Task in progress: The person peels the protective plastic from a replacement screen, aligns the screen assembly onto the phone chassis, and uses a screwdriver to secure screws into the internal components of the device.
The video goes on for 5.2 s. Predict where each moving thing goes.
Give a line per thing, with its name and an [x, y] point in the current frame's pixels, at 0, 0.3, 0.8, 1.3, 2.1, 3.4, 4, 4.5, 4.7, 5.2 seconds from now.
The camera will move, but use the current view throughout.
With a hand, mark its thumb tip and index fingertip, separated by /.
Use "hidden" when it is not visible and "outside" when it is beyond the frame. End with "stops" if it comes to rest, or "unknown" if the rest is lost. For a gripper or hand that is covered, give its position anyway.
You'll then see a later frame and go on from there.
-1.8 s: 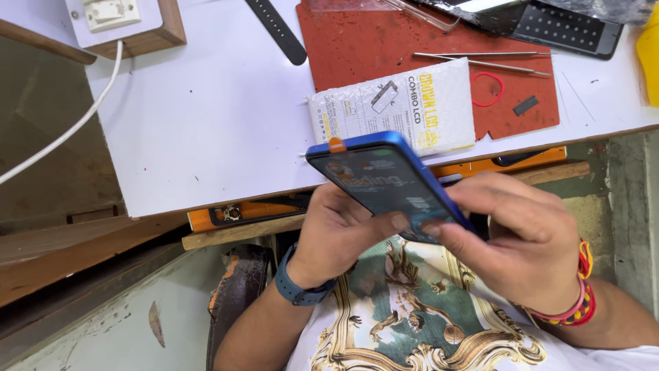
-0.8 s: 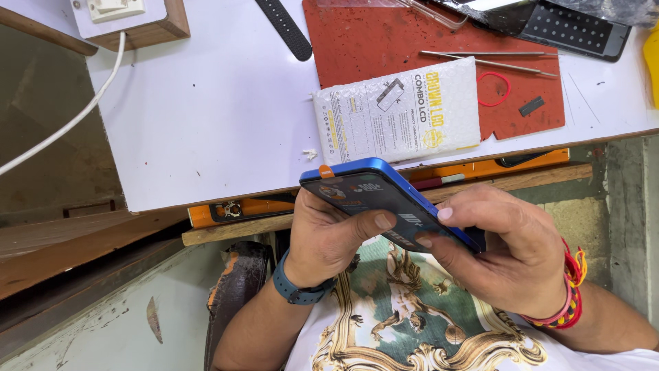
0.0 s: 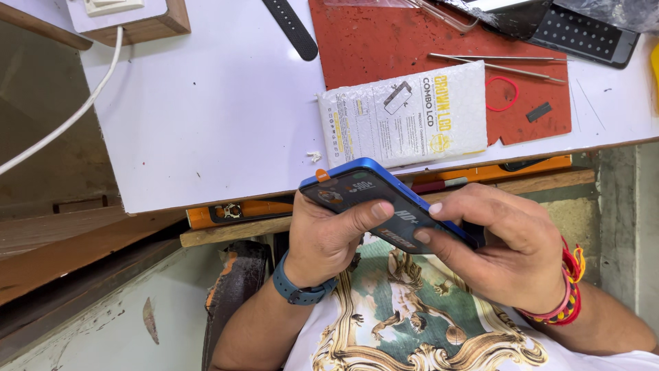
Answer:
blue smartphone with open back: [383, 204] [386, 203] [385, 204] [389, 206] [442, 198] [400, 116] stops
wooden drawer with orange lining: [270, 213] [270, 213] [270, 213] [270, 213] [270, 213] [270, 213] [270, 213] [270, 213] [399, 202] [391, 194]
left hand: [386, 209]/[384, 188] [389, 209]/[388, 188] [389, 210]/[389, 187] [393, 217]/[390, 192] [438, 235]/[440, 201] [386, 166]/[402, 114] [391, 179]/[403, 125] [391, 184]/[404, 135] [372, 190]/[369, 115] [295, 165]/[304, 89]
right hand: [425, 234]/[436, 209] [425, 238]/[440, 208] [429, 235]/[441, 210] [430, 238]/[431, 203] [464, 226]/[466, 201] [472, 149]/[511, 93] [556, 129]/[586, 101] [508, 187]/[509, 174] [467, 199]/[469, 183] [448, 193]/[451, 186]

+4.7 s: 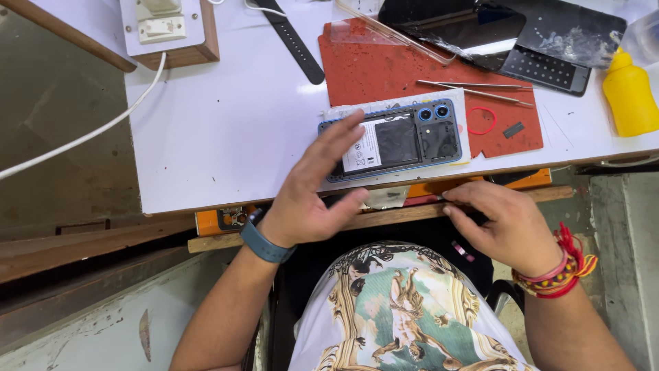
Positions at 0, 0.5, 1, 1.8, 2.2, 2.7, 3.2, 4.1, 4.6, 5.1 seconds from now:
cracked black phone screen: [453, 25] [453, 25] [453, 25] [453, 25] [500, 1] [568, 36] [551, 21] [554, 26] stops
wooden drawer with orange lining: [386, 206] [381, 206] [375, 179] [375, 179] [375, 179] [375, 179] [375, 179] [380, 220] [379, 226] [383, 217]
left hand: [364, 197]/[361, 135] [300, 172]/[309, 114] [321, 164]/[322, 120] [306, 143]/[310, 106] [305, 141]/[311, 106] [310, 141]/[315, 106] [311, 146]/[314, 112] [315, 235]/[324, 223] [343, 237]/[339, 206] [344, 242]/[346, 220]
right hand: [449, 212]/[450, 198] [434, 209]/[436, 203] [426, 211]/[423, 207] [515, 117]/[514, 108] [528, 40]/outside [599, 83]/[628, 51] [599, 61]/[619, 39] [444, 253]/[451, 250] [435, 244]/[442, 236] [390, 239]/[393, 200]

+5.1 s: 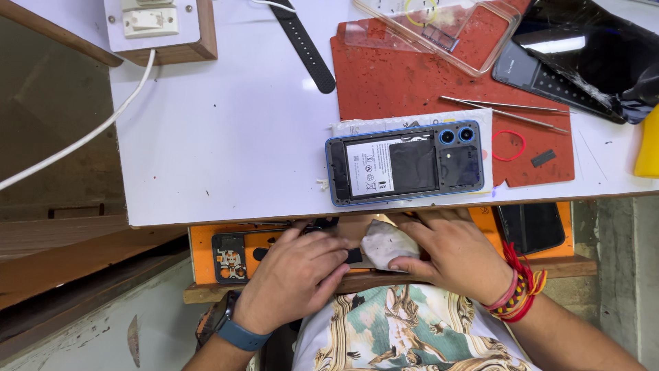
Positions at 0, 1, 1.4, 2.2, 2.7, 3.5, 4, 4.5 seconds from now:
red precision screwdriver: hidden hidden hidden hidden hidden [472, 283] outside outside
left hand: [346, 269]/[348, 246] [342, 241]/[357, 221] [353, 242]/[370, 224] [375, 233]/[362, 238] [362, 243]/[365, 224] [460, 294]/[471, 266] outside outside
right hand: [393, 266]/[398, 223] [419, 254]/[422, 215] [431, 250]/[438, 224] [427, 245]/[438, 221] [425, 242]/[438, 220] [447, 290]/[444, 261] outside outside

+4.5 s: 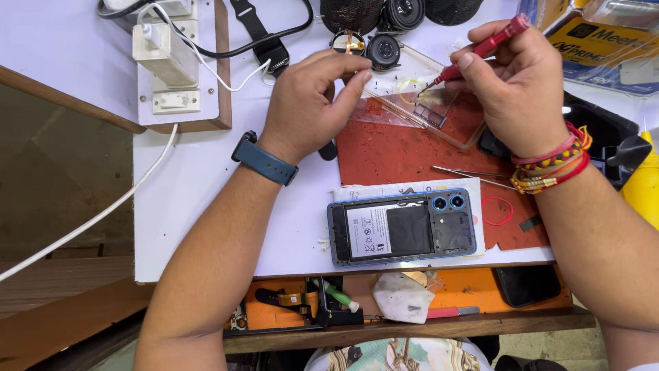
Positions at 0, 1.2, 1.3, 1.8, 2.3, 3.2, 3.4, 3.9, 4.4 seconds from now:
red precision screwdriver: [474, 55] [443, 115] [435, 126] [443, 129] [443, 197] [442, 187] [440, 186] [440, 191] [481, 187]
clear plastic phone case: [424, 98] [421, 118] [420, 118] [423, 121] [424, 124] stops
round black smartwatch body: [383, 52] [373, 95] [373, 95] [369, 97] stops
left hand: [366, 78]/[366, 67] [386, 152]/[385, 145] [387, 149]/[385, 142] [375, 127]/[374, 121] [376, 126]/[375, 119] [377, 128]/[376, 123] [376, 129]/[376, 122] [376, 128]/[375, 123] [372, 123]/[372, 119]
right hand: [464, 57]/[474, 37] [437, 124]/[440, 112] [432, 135]/[429, 122] [441, 145]/[446, 133] [440, 211]/[435, 202] [436, 205]/[436, 193] [437, 203]/[435, 191] [434, 207]/[431, 196] [472, 193]/[463, 177]

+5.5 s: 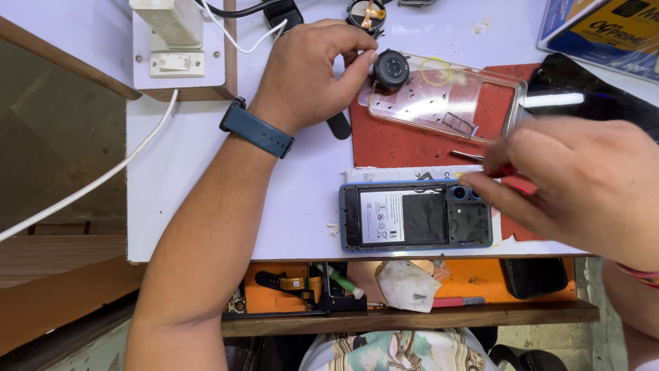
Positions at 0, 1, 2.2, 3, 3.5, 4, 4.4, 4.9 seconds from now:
red precision screwdriver: [512, 178] [486, 172] [457, 94] [491, 88] [498, 165] [494, 181] [505, 169] [526, 163]
right hand: [485, 189]/[503, 168] [475, 191]/[479, 164] [453, 101]/[447, 89] [473, 100]/[485, 85] [474, 178]/[480, 163] [477, 190]/[472, 171] [483, 177]/[481, 164] [525, 151]/[524, 150]

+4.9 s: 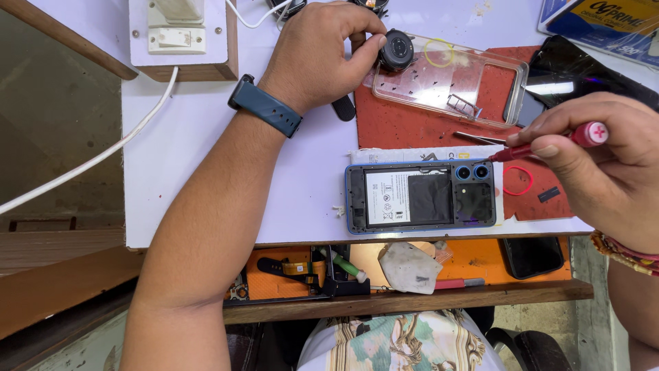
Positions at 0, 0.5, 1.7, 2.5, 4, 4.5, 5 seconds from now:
red precision screwdriver: [541, 147] [535, 151] [535, 146] [523, 147] [463, 102] [470, 196] [492, 199]
right hand: [540, 135]/[539, 134] [521, 148]/[529, 141] [499, 164]/[513, 138] [507, 167]/[507, 135] [456, 116]/[475, 101] [461, 204]/[459, 189] [488, 202]/[477, 183]

